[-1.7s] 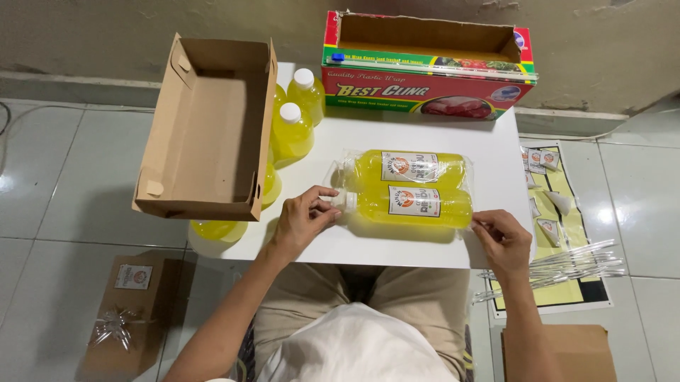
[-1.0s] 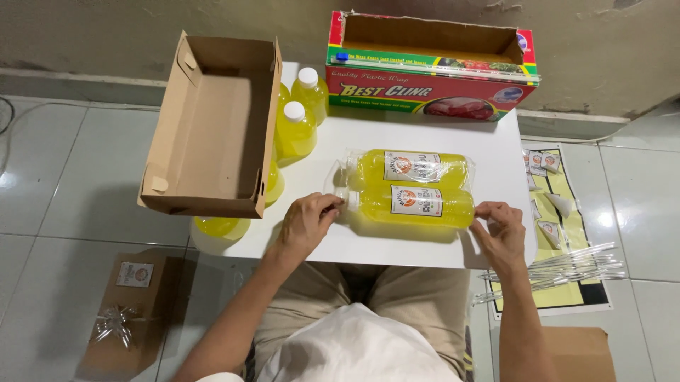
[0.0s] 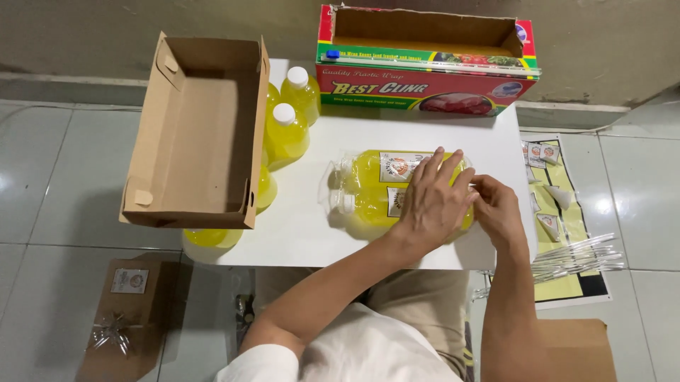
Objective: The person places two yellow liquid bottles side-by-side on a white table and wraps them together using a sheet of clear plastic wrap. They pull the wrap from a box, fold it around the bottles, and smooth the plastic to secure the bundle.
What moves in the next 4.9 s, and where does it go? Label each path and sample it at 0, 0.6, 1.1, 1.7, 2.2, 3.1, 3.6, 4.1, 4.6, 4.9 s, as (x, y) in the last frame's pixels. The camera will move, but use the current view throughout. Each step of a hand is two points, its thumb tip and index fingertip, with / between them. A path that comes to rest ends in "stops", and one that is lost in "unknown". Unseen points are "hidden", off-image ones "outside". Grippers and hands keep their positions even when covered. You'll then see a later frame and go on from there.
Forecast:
pair of yellow bottles in clear plastic wrap: (406, 189) (400, 184) (394, 183) (391, 184) (388, 176) stops
left hand: (475, 195)/(471, 171) (472, 211)/(466, 170) (460, 215)/(462, 176) (457, 219)/(463, 180) (424, 226)/(458, 200) (381, 211)/(384, 171) (372, 229)/(352, 185) (390, 241)/(396, 236) (407, 235)/(406, 236) (391, 233)/(390, 236)
right hand: (470, 189)/(466, 184) (460, 172)/(457, 165) (468, 178)/(467, 178) (458, 183)/(459, 174) (459, 215)/(460, 214) (420, 225)/(432, 200) (421, 235)/(434, 234) (420, 242)/(409, 239) (421, 242)/(417, 245) (417, 240)/(409, 238)

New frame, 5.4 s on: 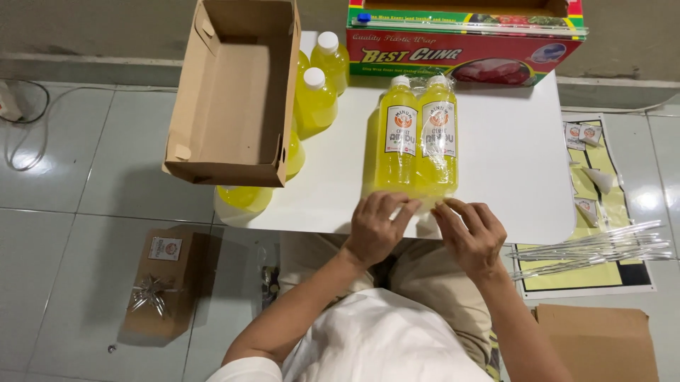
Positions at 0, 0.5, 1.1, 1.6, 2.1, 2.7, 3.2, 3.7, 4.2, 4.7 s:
left hand: (416, 202)/(412, 201) (396, 190)/(393, 196) (399, 194)/(394, 202) (395, 211)/(394, 215) (396, 210)/(393, 214) (391, 194)/(389, 207) (394, 196)/(396, 203) (403, 189)/(395, 200) (405, 190)/(398, 200) (399, 199)/(399, 204)
right hand: (441, 207)/(439, 205) (451, 190)/(449, 191) (464, 205)/(458, 206) (449, 205)/(460, 200) (447, 194)/(447, 191) (453, 202)/(451, 206) (443, 196)/(447, 199) (447, 201)/(444, 202) (437, 212)/(433, 211) (435, 209)/(428, 205)

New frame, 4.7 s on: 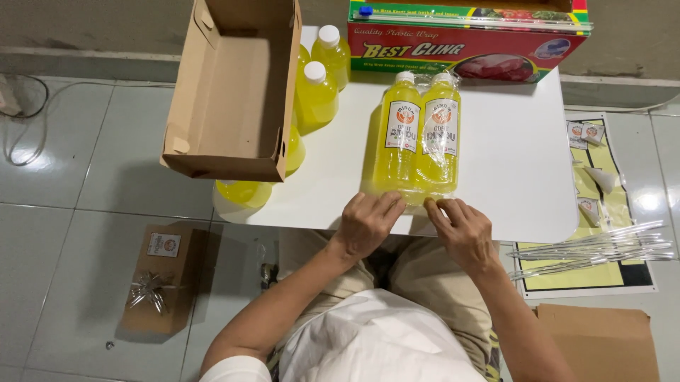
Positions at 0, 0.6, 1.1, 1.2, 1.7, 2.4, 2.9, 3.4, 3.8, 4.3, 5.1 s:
left hand: (398, 197)/(398, 202) (377, 190)/(381, 198) (372, 189)/(374, 197) (372, 190)/(374, 198) (371, 191)/(374, 194) (378, 194)/(379, 193) (383, 193)/(381, 194) (378, 196)/(369, 198) (381, 193)/(378, 203) (374, 205)/(371, 205) (375, 212)/(365, 201)
right hand: (435, 208)/(428, 203) (433, 204)/(433, 202) (438, 200)/(437, 201) (438, 201)/(436, 202) (441, 198)/(440, 200) (442, 191)/(442, 193) (444, 193)/(443, 193) (448, 192)/(444, 193) (450, 194)/(443, 195) (456, 200)/(448, 210) (467, 191)/(463, 198)

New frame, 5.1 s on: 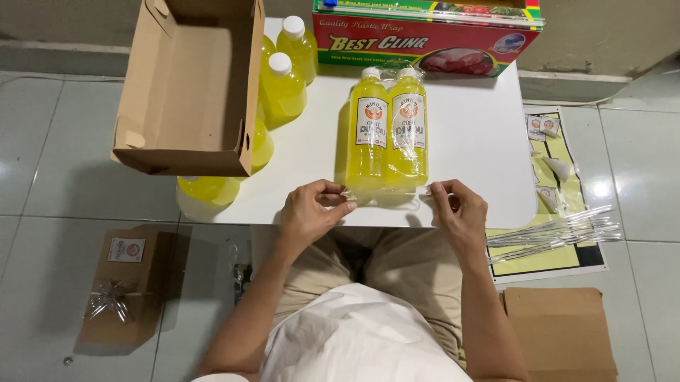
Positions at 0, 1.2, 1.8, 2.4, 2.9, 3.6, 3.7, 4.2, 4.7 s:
left hand: (349, 206)/(339, 196) (341, 193)/(344, 192) (334, 190)/(332, 179) (339, 184)/(336, 180) (328, 175)/(329, 179) (333, 152)/(329, 151) (331, 158)/(327, 160) (334, 167)/(337, 166) (388, 109)/(359, 109)
right hand: (438, 184)/(435, 191) (424, 190)/(426, 192) (418, 190)/(422, 189) (417, 191)/(421, 194) (415, 190)/(423, 195) (417, 184)/(425, 180) (421, 186)/(424, 179) (419, 181)/(419, 175) (413, 111)/(428, 112)

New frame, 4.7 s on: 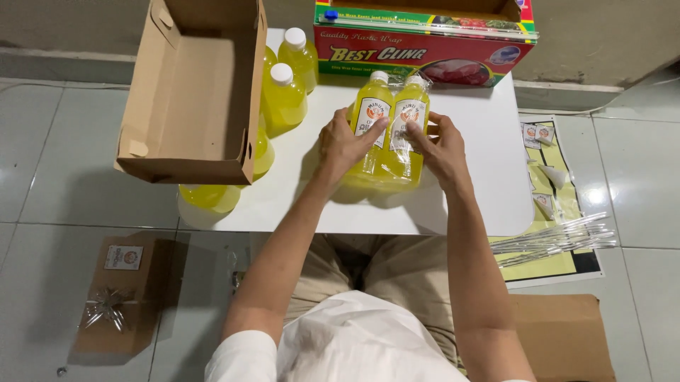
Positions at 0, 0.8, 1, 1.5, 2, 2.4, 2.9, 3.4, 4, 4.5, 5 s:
pair of yellow bottles in clear plastic wrap: (388, 132) (415, 133) (414, 145) (420, 144) (419, 145) (416, 153) (411, 149) (409, 151) (412, 145) stops
left hand: (386, 118)/(356, 117) (402, 157)/(368, 107) (404, 174)/(371, 117) (442, 149)/(441, 81) (439, 139)/(425, 129) (443, 148)/(419, 129) (430, 129)/(421, 129) (443, 101)/(440, 82) (435, 91)/(434, 85) (439, 80)/(438, 81) (453, 129)/(451, 84)
right hand: (410, 119)/(425, 119) (413, 159)/(453, 106) (417, 172)/(457, 111) (447, 130)/(459, 107) (453, 129)/(461, 129) (450, 137)/(461, 142) (452, 134)/(469, 135) (478, 113)/(475, 91) (480, 67)/(488, 73) (463, 95)/(471, 92) (499, 99)/(472, 96)

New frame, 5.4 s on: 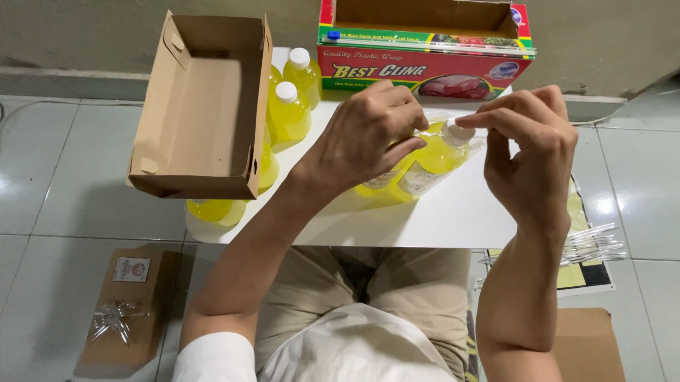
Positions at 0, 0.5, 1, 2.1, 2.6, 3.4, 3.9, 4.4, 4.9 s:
left hand: (418, 139)/(415, 129) (426, 134)/(421, 125) (412, 143)/(405, 138) (405, 133)/(395, 124) (401, 124)/(394, 130) (392, 137)/(393, 129) (405, 117)/(397, 112) (413, 125)/(406, 103) (412, 118)/(399, 110)
right hand: (495, 125)/(460, 122) (448, 136)/(454, 132) (456, 128)/(451, 126) (441, 134)/(444, 118) (441, 131)/(442, 114) (453, 137)/(412, 125) (452, 140)/(413, 124) (434, 130)/(446, 98) (445, 95)/(454, 102)

